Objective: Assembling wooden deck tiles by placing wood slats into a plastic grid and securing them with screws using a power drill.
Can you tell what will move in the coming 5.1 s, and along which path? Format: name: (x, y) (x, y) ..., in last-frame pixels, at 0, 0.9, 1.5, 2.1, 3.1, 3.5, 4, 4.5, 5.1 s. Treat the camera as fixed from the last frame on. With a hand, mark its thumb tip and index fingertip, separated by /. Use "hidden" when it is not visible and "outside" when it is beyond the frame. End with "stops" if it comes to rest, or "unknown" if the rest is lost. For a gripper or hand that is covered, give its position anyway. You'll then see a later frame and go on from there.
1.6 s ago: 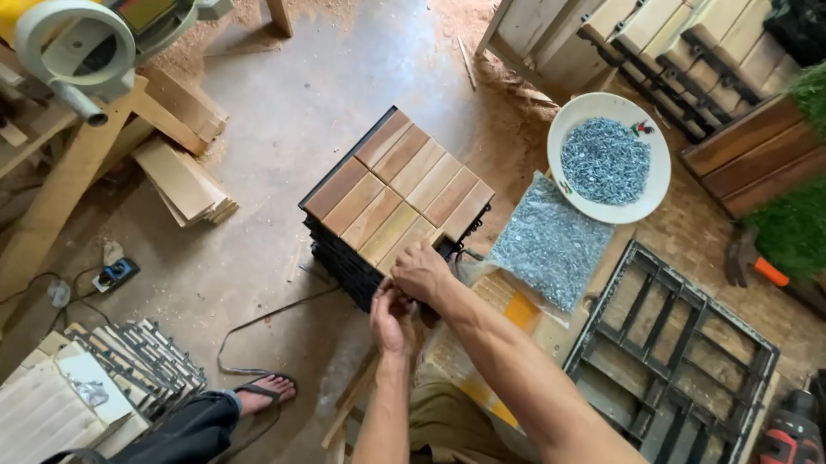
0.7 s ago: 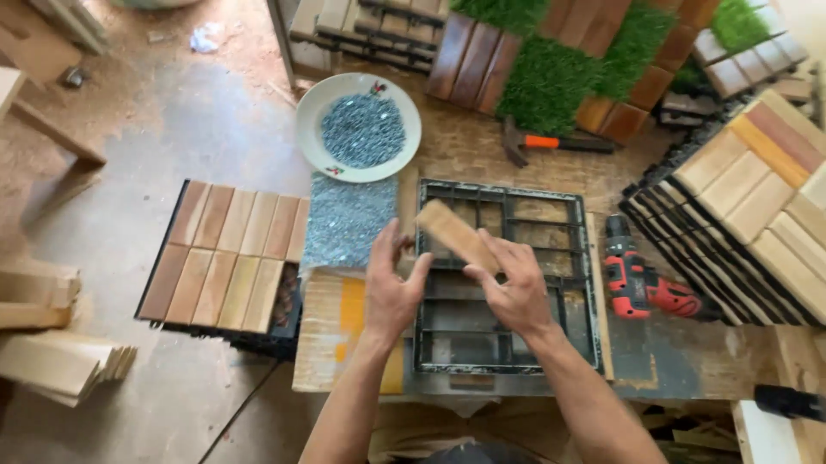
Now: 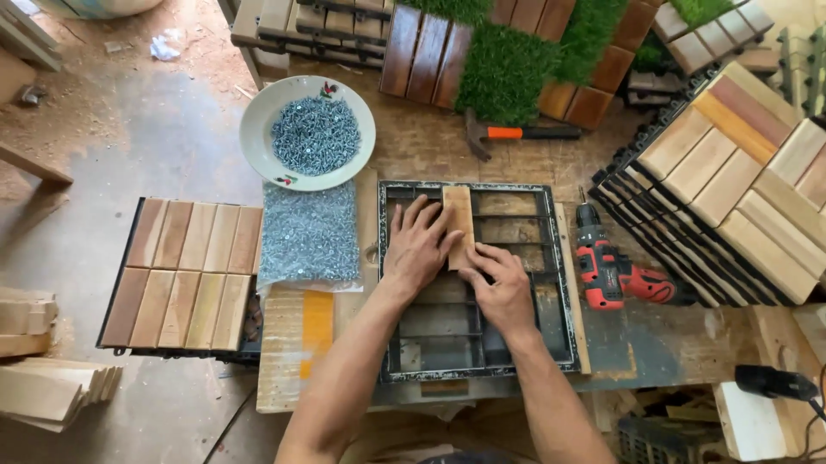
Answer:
light wooden slat: (231, 312) (231, 312) (219, 320) (214, 340) (430, 232) (433, 227) (426, 228) stops
light wooden slat: (204, 311) (204, 311) (204, 311) (204, 311) (204, 311) (204, 311) (204, 311) (187, 312) (186, 349)
left hand: (460, 232)/(450, 206) (206, 360)/(209, 347) (210, 341)/(205, 342) (174, 336)/(155, 341) (440, 216)/(429, 185) (440, 219)/(431, 189) (187, 342)/(153, 343) (193, 338)/(174, 337) (164, 353)/(162, 344)
right hand: (458, 269)/(464, 249) (333, 305)/(326, 277) (235, 323)/(207, 317) (234, 362)/(190, 337) (412, 298)/(432, 254) (409, 309)/(430, 259) (272, 348)/(253, 317) (231, 348)/(211, 331) (202, 349)/(167, 346)

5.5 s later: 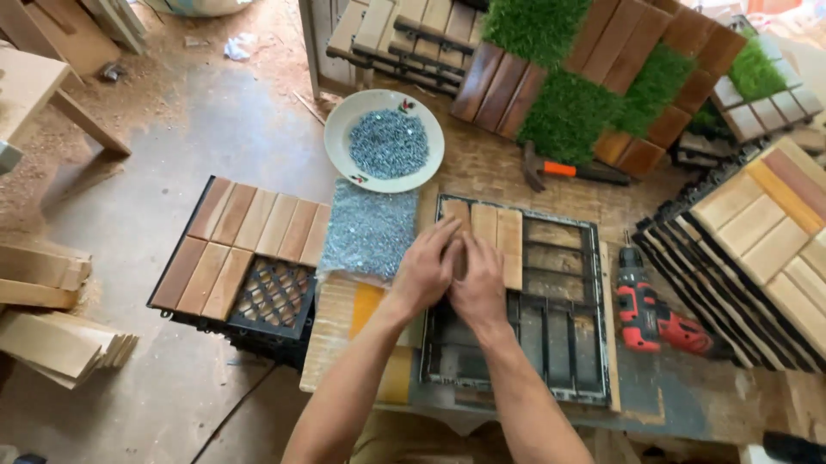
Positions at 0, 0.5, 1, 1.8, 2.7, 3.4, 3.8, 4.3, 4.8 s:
streaked wooden slat: (227, 285) (227, 285) (227, 285) (229, 275) (311, 264) (564, 223) stops
left hand: (461, 241)/(461, 220) (471, 245)/(477, 211) (470, 268)/(469, 243) (238, 301)/(213, 294) (289, 264)/(271, 245) (545, 251)/(532, 208) (549, 250)/(537, 206) (537, 254)/(544, 219) (390, 319)/(392, 296)
right hand: (444, 265)/(464, 233) (449, 282)/(455, 255) (461, 309)/(463, 268) (274, 316)/(260, 296) (338, 288)/(325, 256) (578, 240)/(573, 221) (548, 236)/(545, 225) (535, 248)/(554, 215) (401, 278)/(396, 239)

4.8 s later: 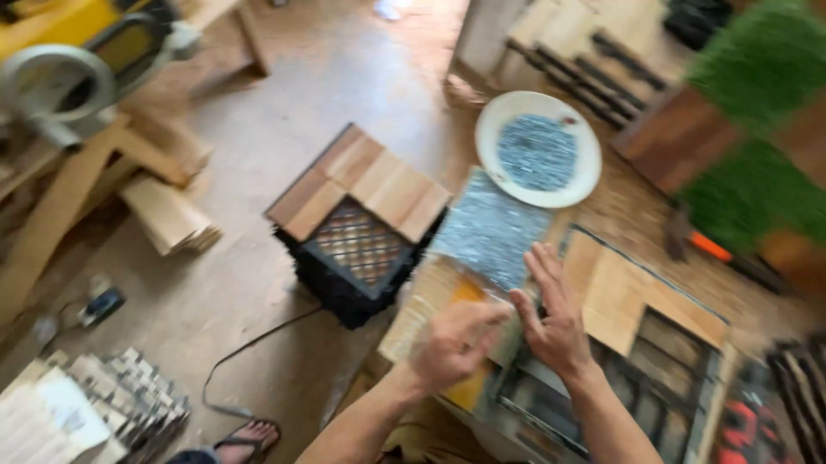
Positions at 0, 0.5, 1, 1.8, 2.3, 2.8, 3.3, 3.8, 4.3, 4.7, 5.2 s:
tan wooden slat: (314, 210) (316, 203) (338, 257) (647, 345) (669, 331) (667, 331) (674, 338) stops
dark reddish-brown wooden slat: (296, 196) (296, 196) (296, 196) (296, 196) (296, 196) (296, 196) (296, 196) (298, 192) (303, 219) (373, 249) (596, 351)
left hand: (499, 332)/(509, 311) (314, 230)/(288, 208) (338, 256)/(339, 253) (629, 386)/(635, 325) (645, 382)/(653, 319) (635, 381)/(650, 323) (535, 332)/(535, 302) (301, 223)/(276, 206) (303, 233)/(284, 219) (345, 250)/(358, 265) (590, 368)/(587, 322)
right hand: (515, 295)/(526, 256) (348, 269)/(337, 233) (361, 265)/(338, 230) (665, 373)/(665, 349) (660, 351)/(673, 327) (634, 351)/(669, 318) (549, 300)/(568, 268) (352, 255)/(342, 226) (355, 247)/(342, 210) (397, 246)/(381, 211) (643, 387)/(642, 364)

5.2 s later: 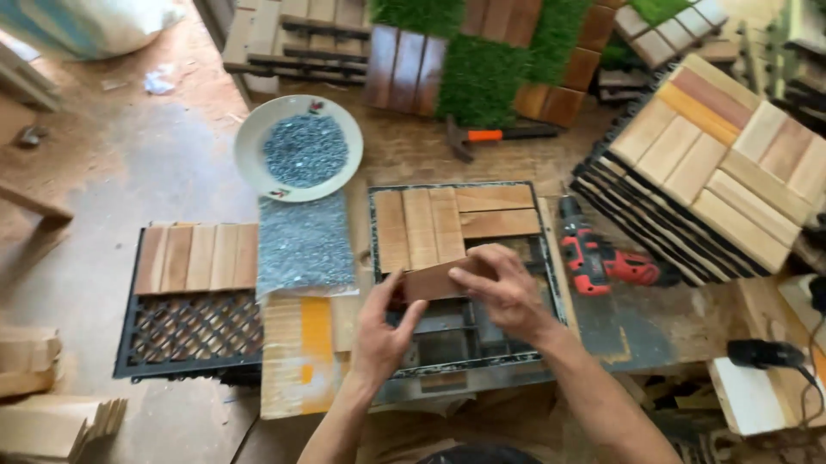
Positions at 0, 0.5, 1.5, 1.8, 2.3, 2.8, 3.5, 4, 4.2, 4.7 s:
dark reddish-brown wooden slat: (439, 280) (501, 249) (509, 247) stops
pinkish wooden slat: (248, 256) (248, 256) (248, 256) (248, 256) (265, 264) (264, 269) (203, 304) (499, 280) (524, 283) (500, 298)
left hand: (421, 303)/(401, 268) (488, 297)/(468, 251) (395, 299)/(383, 269) (201, 328)/(188, 321) (273, 297)/(276, 295) (257, 292)/(257, 297) (223, 313)/(202, 300) (485, 306)/(490, 274) (497, 298)/(497, 264) (489, 312)/(488, 272)
right hand: (472, 286)/(454, 272) (527, 259)/(510, 251) (415, 270)/(409, 243) (236, 295)/(218, 276) (261, 242)/(266, 223) (272, 249)/(268, 239) (199, 272)/(214, 285) (515, 292)/(501, 259) (527, 313)/(533, 287) (492, 362)/(499, 318)

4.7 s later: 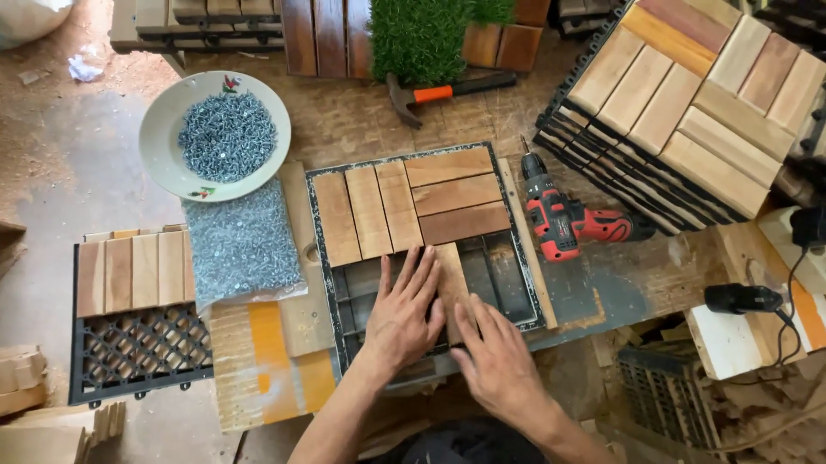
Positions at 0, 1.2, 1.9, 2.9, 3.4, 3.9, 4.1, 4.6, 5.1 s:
pinkish wooden slat: (188, 267) (188, 267) (194, 275) (228, 282) (489, 283) (482, 277) stops
left hand: (442, 301)/(438, 258) (231, 360)/(205, 345) (182, 304)/(191, 304) (200, 293)/(181, 273) (473, 283)/(472, 246) (484, 292)/(466, 239) (486, 300)/(464, 239) (476, 293)/(456, 230) (481, 292)/(457, 237)
right hand: (452, 351)/(455, 305) (327, 346)/(313, 306) (194, 255)/(197, 248) (258, 302)/(249, 269) (476, 355)/(491, 294) (486, 330)/(483, 291) (486, 333)/(487, 285) (480, 321)/(499, 298) (541, 236)/(572, 201)

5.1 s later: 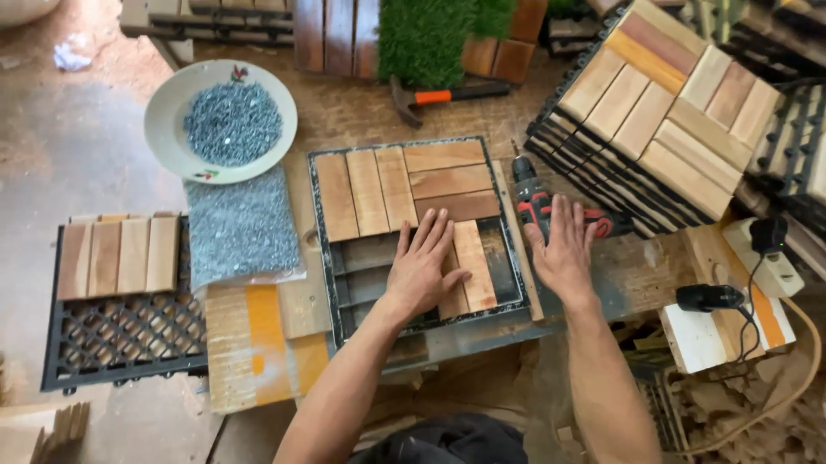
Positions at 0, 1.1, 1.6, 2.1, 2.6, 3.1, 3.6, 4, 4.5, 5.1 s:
pinkish wooden slat: (475, 266) (475, 266) (475, 266) (475, 266) (472, 263) hidden hidden hidden hidden (467, 243)
pale wooden slat: (161, 254) (161, 254) (161, 254) (161, 254) (161, 254) (161, 254) (161, 254) (157, 257) (148, 272) (404, 278)
left hand: (472, 278)/(451, 225) (469, 291)/(434, 215) (481, 293)/(447, 225) (481, 312)/(438, 223) (463, 328)/(443, 230) (448, 329)/(428, 260) (142, 321)/(138, 312) (183, 281)/(156, 296) (136, 295)/(133, 311) (368, 272)/(354, 236)
right hand: (528, 228)/(557, 196) (452, 249)/(458, 211) (536, 219)/(559, 198) (454, 250)/(468, 211) (467, 314)/(470, 249) (413, 250)/(427, 202) (139, 277)/(121, 244) (159, 261)/(151, 220) (141, 251)/(151, 227) (433, 277)/(413, 271)

